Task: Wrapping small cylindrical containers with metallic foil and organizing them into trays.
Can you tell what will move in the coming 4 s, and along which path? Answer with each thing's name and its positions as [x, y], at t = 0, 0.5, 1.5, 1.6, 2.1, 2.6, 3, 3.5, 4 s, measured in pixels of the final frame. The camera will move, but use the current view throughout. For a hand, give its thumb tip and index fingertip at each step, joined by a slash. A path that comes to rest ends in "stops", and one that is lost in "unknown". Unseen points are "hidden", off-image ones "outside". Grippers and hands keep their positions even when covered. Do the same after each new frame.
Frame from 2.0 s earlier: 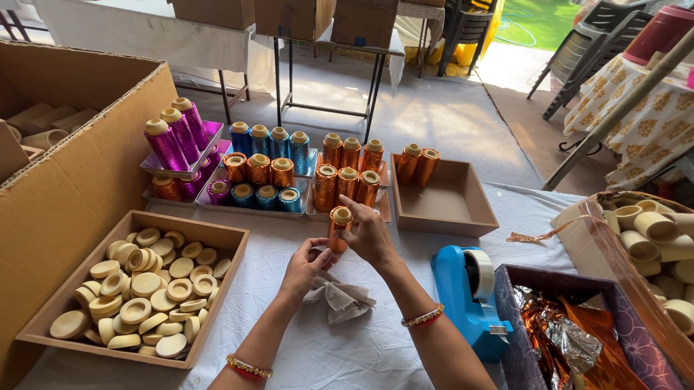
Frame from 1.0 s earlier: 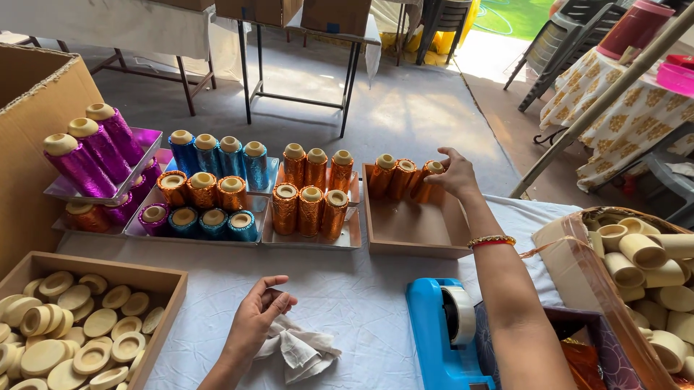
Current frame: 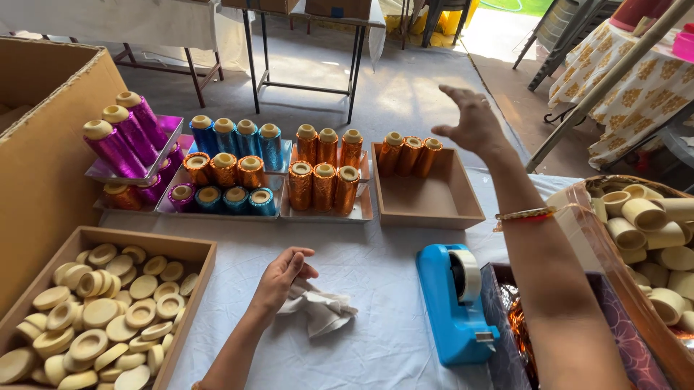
white wiping cloth: [320, 309] [334, 318] [317, 287] [320, 290] [306, 289] [316, 286] [316, 271] [318, 280] [323, 285]
left hand: [303, 257]/[313, 258] [314, 324]/[319, 293] [313, 274]/[311, 272] [314, 274]/[312, 274] [294, 266]/[301, 262] [304, 270]/[305, 257] [309, 281]/[308, 263] [295, 283]/[308, 283] [243, 258]/[242, 253]
right hand: [429, 135]/[441, 89] [336, 262]/[327, 244] [313, 286]/[317, 266] [321, 279]/[322, 269] [308, 286]/[302, 274] [326, 276]/[321, 264] [332, 267]/[326, 261] [324, 282]/[318, 258] [325, 294]/[330, 259]

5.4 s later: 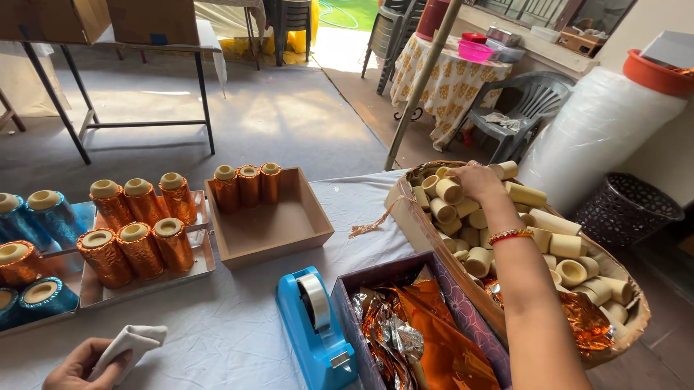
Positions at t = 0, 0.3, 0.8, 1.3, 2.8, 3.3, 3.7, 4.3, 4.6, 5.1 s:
white wiping cloth: [130, 347] [129, 337] [135, 343] [140, 336] hidden [112, 322] [118, 328] [100, 308] [110, 309] [53, 336]
bare beige cylinder: hidden hidden hidden [436, 150] [151, 322] [135, 320] [141, 310] [150, 311] [140, 317] [94, 353]
left hand: [125, 357]/[123, 344] [126, 343]/[117, 338] [134, 346]/[129, 333] [126, 338]/[140, 308] [153, 351]/[129, 282] [158, 348]/[136, 287] [157, 351]/[153, 298] [110, 310]/[107, 308] [119, 312]/[113, 306] [70, 313]/[61, 305]
right hand: [463, 181]/[446, 171] [472, 182]/[453, 171] [474, 178]/[473, 178] [440, 119]/[412, 115] [156, 300]/[150, 306] [152, 300]/[141, 301] [161, 290]/[151, 290] [149, 330]/[134, 283] [146, 336]/[129, 285] [97, 376]/[74, 348]

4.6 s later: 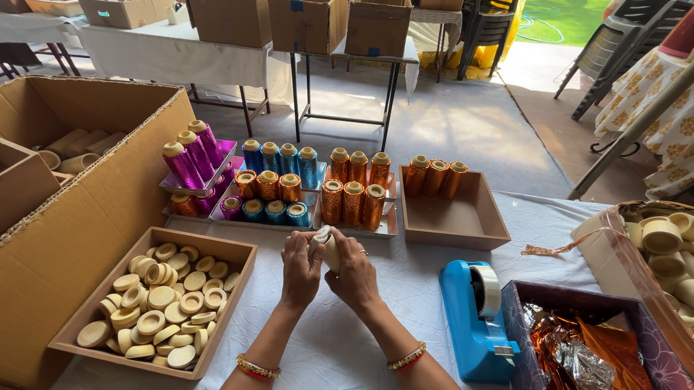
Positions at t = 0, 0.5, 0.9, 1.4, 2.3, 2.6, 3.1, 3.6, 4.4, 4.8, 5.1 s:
white wiping cloth: [320, 239] [284, 245] [281, 246] [280, 246] [273, 246] [275, 243] [278, 244] [314, 237] hidden hidden hidden
bare beige cylinder: [333, 253] [307, 265] [304, 274] [307, 269] [306, 271] [305, 271] [302, 271] [325, 261] [329, 256] [332, 253] [331, 251]
left hand: [325, 244]/[321, 238] [296, 234]/[291, 227] [293, 234]/[290, 231] [292, 235]/[289, 231] [287, 232]/[287, 229] [288, 232]/[289, 229] [288, 233]/[290, 230] [290, 236]/[299, 221] [323, 276]/[323, 228] [341, 280]/[327, 223] [345, 281]/[341, 250]
right hand: [332, 270]/[333, 228] [304, 282]/[300, 256] [299, 290]/[300, 256] [300, 286]/[305, 252] [301, 274]/[299, 259] [300, 279]/[299, 262] [296, 287]/[302, 253] [318, 262]/[335, 233] [333, 250]/[336, 251] [334, 254]/[339, 248] [328, 263]/[338, 231]

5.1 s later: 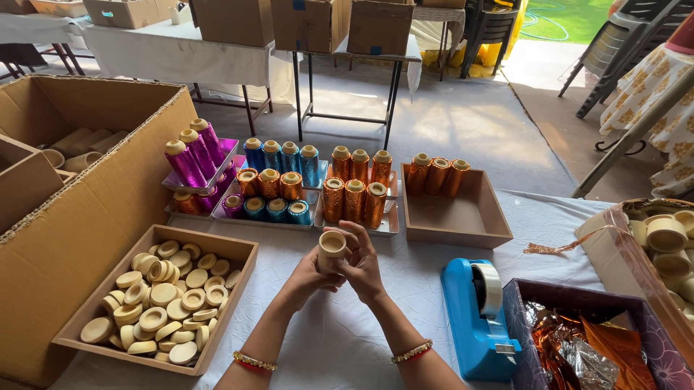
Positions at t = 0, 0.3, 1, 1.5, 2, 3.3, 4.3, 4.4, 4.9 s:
white wiping cloth: hidden [311, 254] [321, 238] [289, 242] [283, 245] [276, 243] [282, 238] [291, 240] [338, 235]
bare beige cylinder: [331, 251] [333, 249] [335, 251] [319, 263] [314, 269] [309, 271] [320, 265] [327, 266] [334, 256]
left hand: [345, 281]/[341, 250] [327, 266]/[319, 251] [322, 246]/[307, 213] [297, 234]/[303, 228] [293, 234]/[296, 232] [285, 232]/[293, 230] [261, 227]/[270, 217] [279, 231]/[280, 215] [337, 274]/[335, 225]
right hand: [327, 263]/[337, 231] [324, 265]/[329, 232] [327, 266]/[330, 233] [318, 268]/[313, 249] [313, 265]/[305, 253] [305, 273]/[301, 258] [313, 269]/[322, 233] [321, 261]/[333, 234] [343, 247]/[345, 247]

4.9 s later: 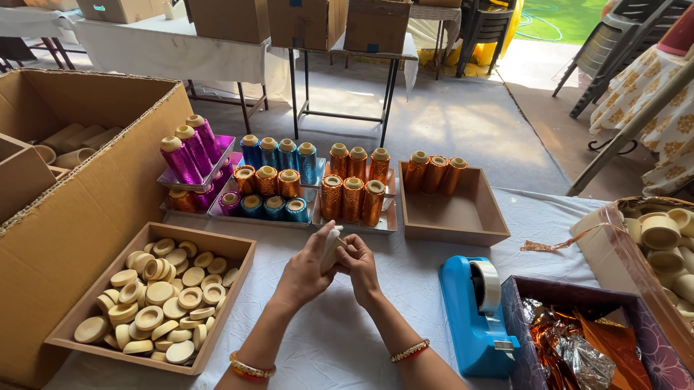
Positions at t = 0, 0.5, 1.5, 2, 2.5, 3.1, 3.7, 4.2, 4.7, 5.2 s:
white wiping cloth: [335, 233] [320, 238] [336, 248] [336, 256] [324, 260] [325, 253] [325, 256] [347, 245] stops
bare beige cylinder: [331, 253] [327, 253] [310, 244] [317, 242] [306, 247] [297, 241] [294, 236] [321, 246] [323, 248] [314, 240]
left hand: [333, 272]/[332, 223] [338, 266]/[325, 230] [304, 233]/[314, 226] [310, 241]/[314, 232] [309, 245]/[305, 242] [303, 243]/[274, 232] [314, 241]/[278, 221] [339, 258]/[311, 229] [342, 259]/[314, 229] [336, 252]/[307, 225]
right hand: [340, 245]/[341, 246] [333, 252]/[333, 246] [326, 257]/[341, 222] [335, 250]/[334, 225] [322, 263]/[310, 240] [319, 260]/[332, 229] [337, 251]/[329, 235] [359, 245]/[338, 243] [359, 244]/[349, 230] [351, 244]/[346, 227]

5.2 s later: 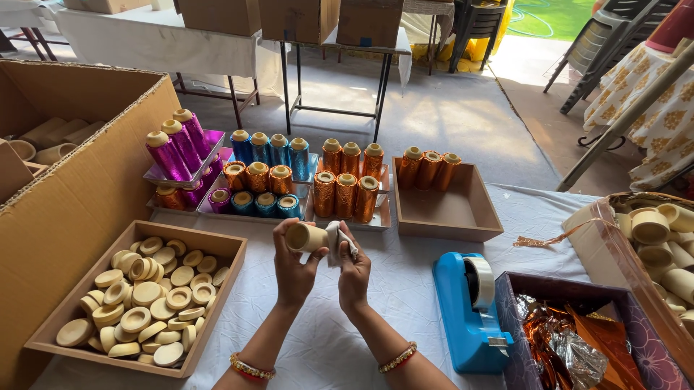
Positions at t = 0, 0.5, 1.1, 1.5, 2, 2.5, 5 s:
white wiping cloth: [338, 242] [328, 251] [332, 241] [340, 234] [341, 236] [336, 245] [323, 263]
bare beige cylinder: [308, 237] [301, 233] [314, 239] [324, 243] [322, 251] [316, 250] [279, 254]
orange foil sheet: [605, 341] [605, 341] [605, 341] [605, 341] [605, 341] [605, 341] outside
left hand: [329, 249]/[300, 222] [322, 243]/[291, 217] [317, 239]/[312, 222] [311, 238]/[315, 222] [308, 237]/[310, 225] [312, 239]/[317, 234] [285, 259]/[290, 239]
right hand: [345, 240]/[340, 224] [338, 244]/[330, 232] [329, 247]/[331, 225] [338, 242]/[340, 218] [334, 244]/[333, 223] [319, 254]/[325, 228] [629, 311]/[612, 294]

